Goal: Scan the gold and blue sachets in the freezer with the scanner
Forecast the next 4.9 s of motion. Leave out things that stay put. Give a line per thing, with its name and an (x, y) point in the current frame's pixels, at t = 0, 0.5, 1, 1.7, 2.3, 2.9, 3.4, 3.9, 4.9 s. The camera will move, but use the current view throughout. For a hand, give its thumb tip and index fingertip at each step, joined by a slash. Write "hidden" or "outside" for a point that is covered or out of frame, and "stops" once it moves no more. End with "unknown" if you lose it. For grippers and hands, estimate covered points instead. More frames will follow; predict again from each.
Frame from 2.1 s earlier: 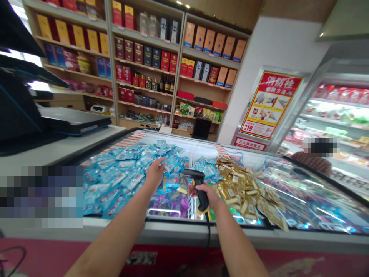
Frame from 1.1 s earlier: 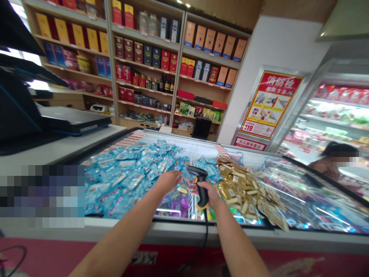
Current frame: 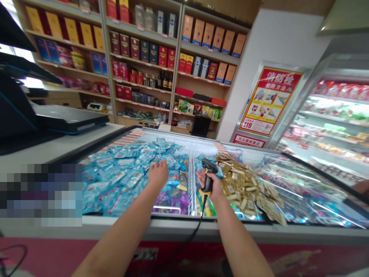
black and yellow barcode scanner: (208, 175) (207, 176) (206, 178) (203, 182) (201, 186) (198, 184) (207, 176) (200, 185) (200, 185)
blue sachet: hidden (164, 160) (172, 161) (180, 166) (178, 167) (186, 179) (196, 169) hidden hidden
blue sachet: hidden hidden hidden hidden hidden hidden (167, 163) (171, 163) (177, 163)
left hand: (167, 169)/(167, 159) (165, 165)/(165, 158) (171, 164)/(176, 159) (178, 174)/(178, 161) (177, 174)/(177, 159) (167, 166)/(167, 158) (169, 162)/(168, 158) unknown
right hand: (207, 174)/(206, 172) (205, 175)/(202, 173) (205, 175)/(202, 173) (201, 179)/(197, 179) (198, 183)/(193, 185) (196, 181)/(190, 178) (206, 173)/(204, 172) (198, 182)/(192, 181) (197, 182)/(191, 181)

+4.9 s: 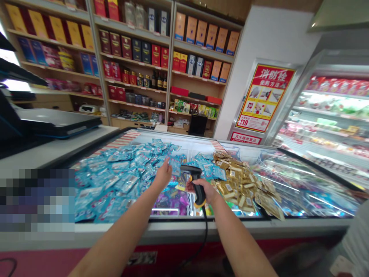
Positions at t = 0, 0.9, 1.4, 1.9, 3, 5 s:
black and yellow barcode scanner: (197, 185) (197, 186) (194, 190) (186, 184) (177, 181) (177, 181)
left hand: (171, 167)/(171, 159) (156, 176)/(156, 179) (165, 178)/(160, 170) (159, 176)/(157, 168) (157, 177)/(156, 170) unknown
right hand: (194, 182)/(189, 182) (193, 183)/(189, 182) (190, 188)/(185, 186) (183, 181)/(179, 181) (173, 179)/(169, 179) (173, 179)/(169, 179)

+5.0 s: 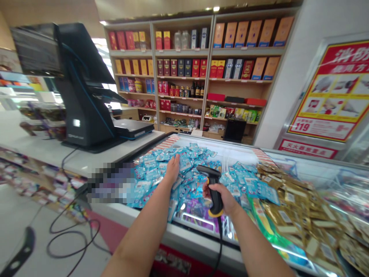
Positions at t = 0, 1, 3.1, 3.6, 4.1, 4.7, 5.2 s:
black and yellow barcode scanner: (214, 189) (222, 182) (196, 196) (195, 198) (204, 187) (225, 177) (199, 188)
blue sachet: hidden hidden (172, 170) (186, 174) (199, 177) (216, 175) hidden
blue sachet: hidden hidden hidden hidden hidden (186, 159) (175, 147)
right hand: (211, 186)/(206, 185) (218, 177)/(216, 177) (190, 197)/(186, 192) (191, 199)/(184, 190) (199, 182)/(198, 177) (223, 172)/(223, 172) (194, 186)/(190, 186)

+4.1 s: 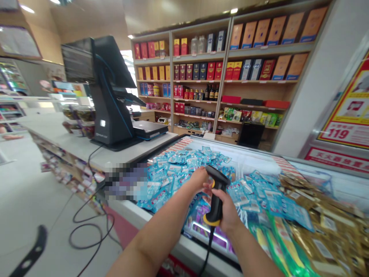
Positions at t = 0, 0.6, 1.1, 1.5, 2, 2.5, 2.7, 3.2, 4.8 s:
black and yellow barcode scanner: (217, 195) (242, 186) (212, 197) (213, 197) (214, 196) (216, 193) (218, 192) (236, 186) (208, 174)
blue sachet: (211, 183) (231, 183) hidden hidden hidden hidden hidden hidden hidden
blue sachet: hidden (198, 163) (187, 150) (185, 151) (184, 151) (207, 180) (209, 193) hidden hidden
blue sachet: hidden hidden hidden hidden hidden hidden hidden (190, 160) (198, 162)
left hand: (211, 180)/(212, 179) (203, 167)/(202, 165) (188, 157)/(184, 152) (184, 158)/(180, 152) (184, 158)/(180, 153) (207, 173)/(208, 174) (197, 165)/(197, 161) (193, 167)/(190, 157) (194, 163)/(195, 159)
right hand: (213, 190)/(211, 183) (239, 181)/(239, 181) (206, 193)/(202, 193) (207, 194)/(203, 192) (208, 193)/(205, 192) (212, 189)/(209, 187) (214, 187)/(213, 185) (233, 180)/(233, 180) (205, 170)/(203, 167)

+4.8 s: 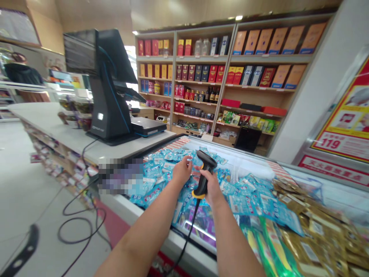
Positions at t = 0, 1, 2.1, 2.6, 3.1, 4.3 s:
black and yellow barcode scanner: (204, 174) hidden (209, 176) (212, 181) hidden (208, 179)
blue sachet: hidden hidden hidden hidden (193, 163) (187, 153)
left hand: (190, 162)/(191, 159) (194, 164)/(187, 160) (185, 156)/(186, 154) (196, 166)/(193, 160) (189, 160)/(190, 158) (182, 154)/(181, 154)

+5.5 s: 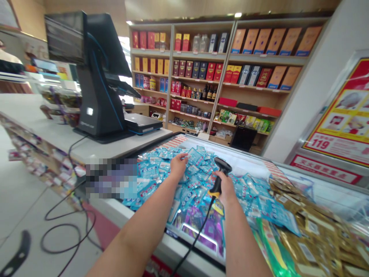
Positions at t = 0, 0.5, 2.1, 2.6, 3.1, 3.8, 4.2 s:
blue sachet: hidden hidden hidden hidden hidden (199, 161) (201, 154)
left hand: (188, 157)/(188, 155) (186, 157)/(187, 154) (195, 166)/(196, 159) (201, 166)/(201, 163) (199, 166)/(197, 167) (201, 169)/(196, 159) (194, 160)/(195, 158)

